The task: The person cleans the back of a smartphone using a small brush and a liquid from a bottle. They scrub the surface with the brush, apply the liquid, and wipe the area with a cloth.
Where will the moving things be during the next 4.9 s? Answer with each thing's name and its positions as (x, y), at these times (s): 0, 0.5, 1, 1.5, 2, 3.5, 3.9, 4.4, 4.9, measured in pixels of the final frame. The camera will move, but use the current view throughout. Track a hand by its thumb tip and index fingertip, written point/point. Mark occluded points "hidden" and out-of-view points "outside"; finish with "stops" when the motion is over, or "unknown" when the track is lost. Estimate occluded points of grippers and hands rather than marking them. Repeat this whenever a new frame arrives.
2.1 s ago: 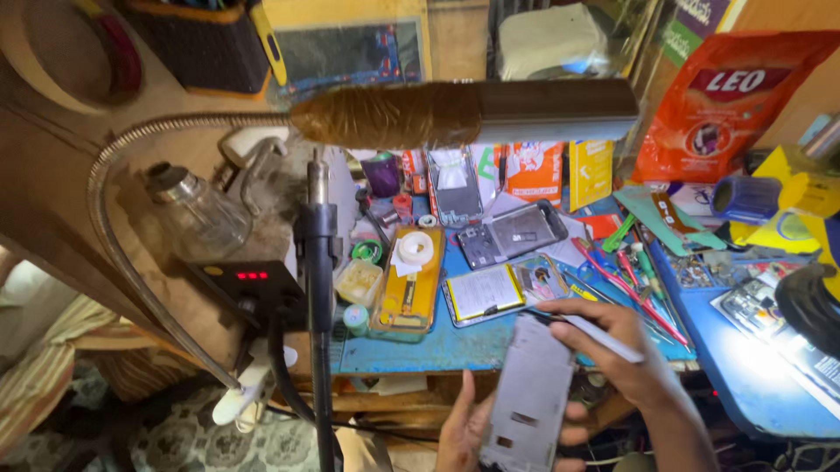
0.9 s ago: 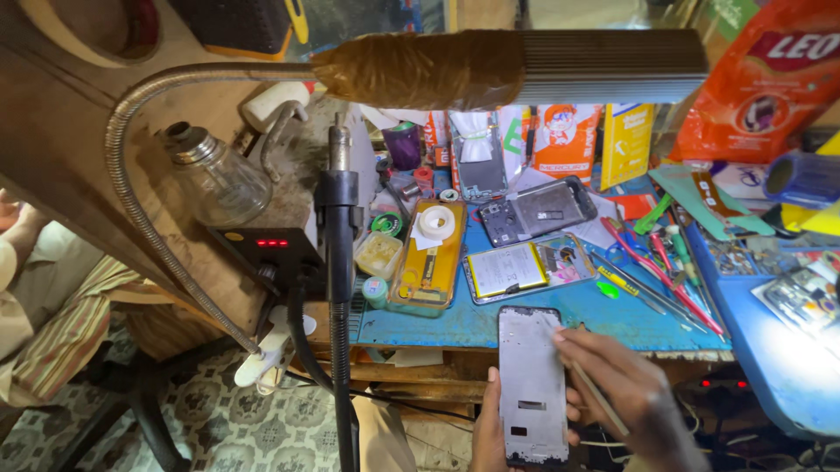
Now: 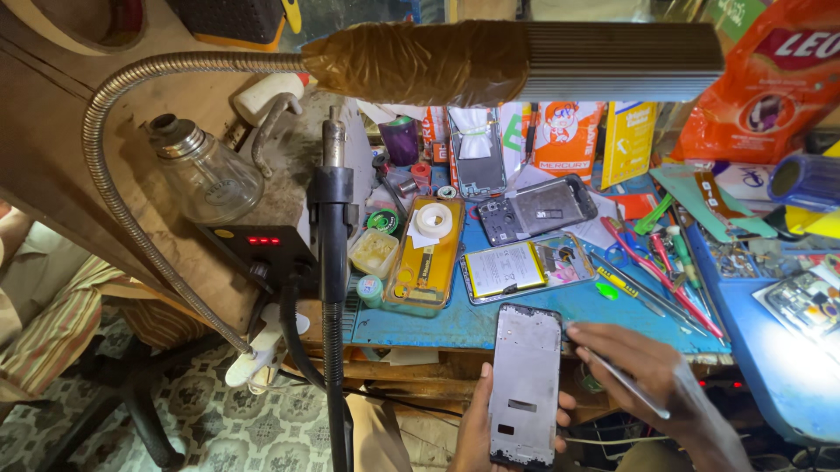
gray smartphone frame: (525, 385) (519, 383) (518, 385) (517, 384) (511, 386) (521, 384) (516, 378) (526, 369) (542, 373)
thin metal scraper blade: (623, 380) (622, 389) (629, 383) (617, 378) (608, 372) (586, 366) (540, 374) (532, 411) (521, 382)
left hand: (481, 364)/(546, 362) (480, 357)/(541, 364) (479, 356)/(539, 362) (480, 357)/(540, 364) (474, 358)/(537, 367) (479, 357)/(541, 367) (478, 357)/(531, 367) (491, 362)/(531, 359) (505, 373)/(538, 361)
right hand: (587, 359)/(575, 335) (594, 373)/(581, 340) (597, 372)/(582, 340) (608, 375)/(578, 336) (604, 379)/(572, 336) (563, 357)/(536, 321) (524, 364)/(515, 322) (518, 379)/(511, 353) (509, 348)/(507, 327)

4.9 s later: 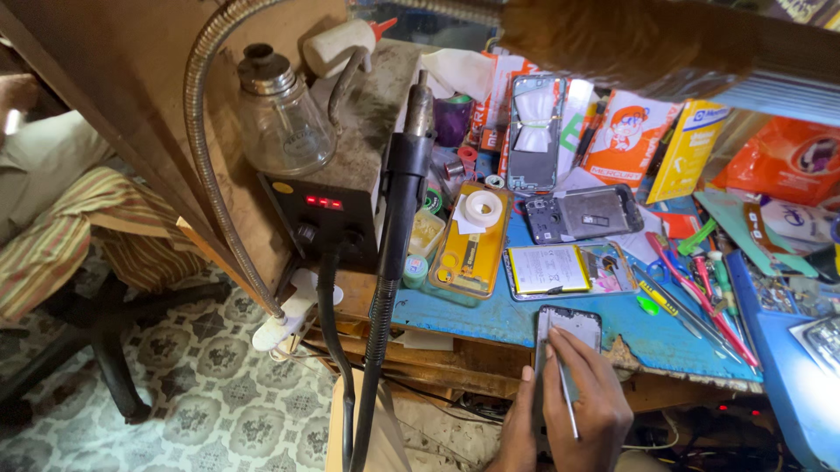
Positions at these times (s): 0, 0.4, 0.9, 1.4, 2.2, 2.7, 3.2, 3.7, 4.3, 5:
gray smartphone frame: (558, 378) (554, 380) (555, 379) (552, 378) (594, 316) (597, 313) (593, 315) (591, 313) (590, 314) (588, 321)
thin metal scraper blade: (564, 389) (563, 392) (567, 395) (583, 383) (705, 408) (687, 395) (683, 393) (681, 391) (675, 387) (656, 392)
left hand: (522, 374)/(551, 364) (520, 376)/(551, 367) (520, 376)/(554, 365) (519, 377)/(554, 369) (596, 316)/(574, 263) (596, 298)/(563, 235) (590, 293)/(567, 241) (590, 292)/(568, 241) (589, 290)/(567, 241) (589, 298)/(573, 249)
right hand: (552, 353)/(554, 331) (551, 356)/(552, 332) (551, 354)/(554, 332) (567, 347)/(571, 327) (673, 356)/(680, 334) (652, 365)/(653, 339) (650, 362)/(650, 335) (652, 362)/(651, 334) (647, 359)/(645, 329) (641, 359)/(633, 316)

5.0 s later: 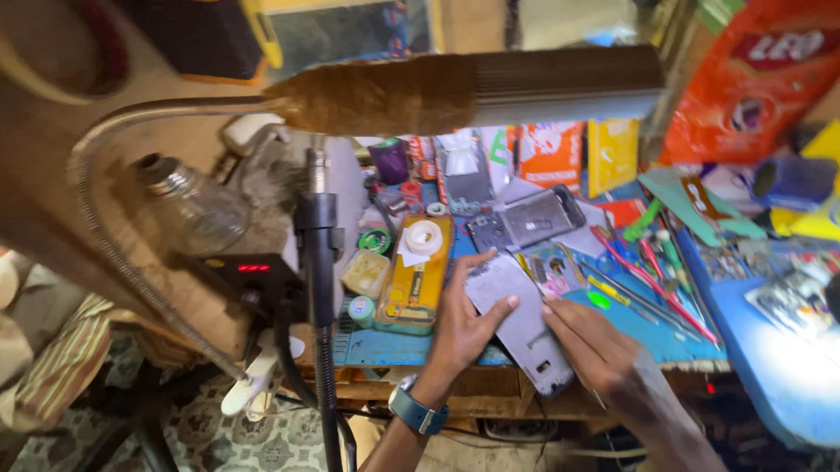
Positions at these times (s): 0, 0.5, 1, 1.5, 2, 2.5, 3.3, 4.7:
thin metal scraper blade: (588, 383) (575, 374) (563, 366) (564, 349) (574, 355) (567, 364) (623, 287) hidden
small yellow screwdriver: (616, 296) (616, 296) (616, 296) (616, 296) (616, 296) (616, 296) (616, 296) (624, 270)
right hand: (575, 352)/(553, 311) (567, 344)/(543, 303) (553, 328)/(530, 291) (549, 324)/(534, 292) (557, 334)/(539, 300) (546, 334)/(530, 293) (650, 296)/(656, 287) (614, 269)/(616, 256)

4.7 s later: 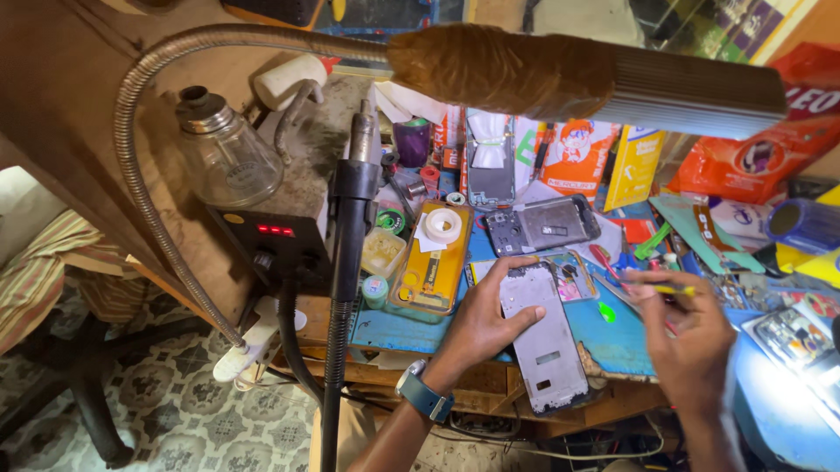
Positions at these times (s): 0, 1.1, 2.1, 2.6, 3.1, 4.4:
pink toothbrush: (619, 278) (619, 278) (585, 300) (564, 303) (559, 292) (678, 281)
small yellow screwdriver: (663, 288) (651, 314) (623, 320) stops
right hand: (645, 286)/(647, 274) (630, 318)/(631, 311) (613, 348)/(586, 289) (585, 360)/(565, 302) (584, 356)/(569, 296) (709, 338)/(695, 295)

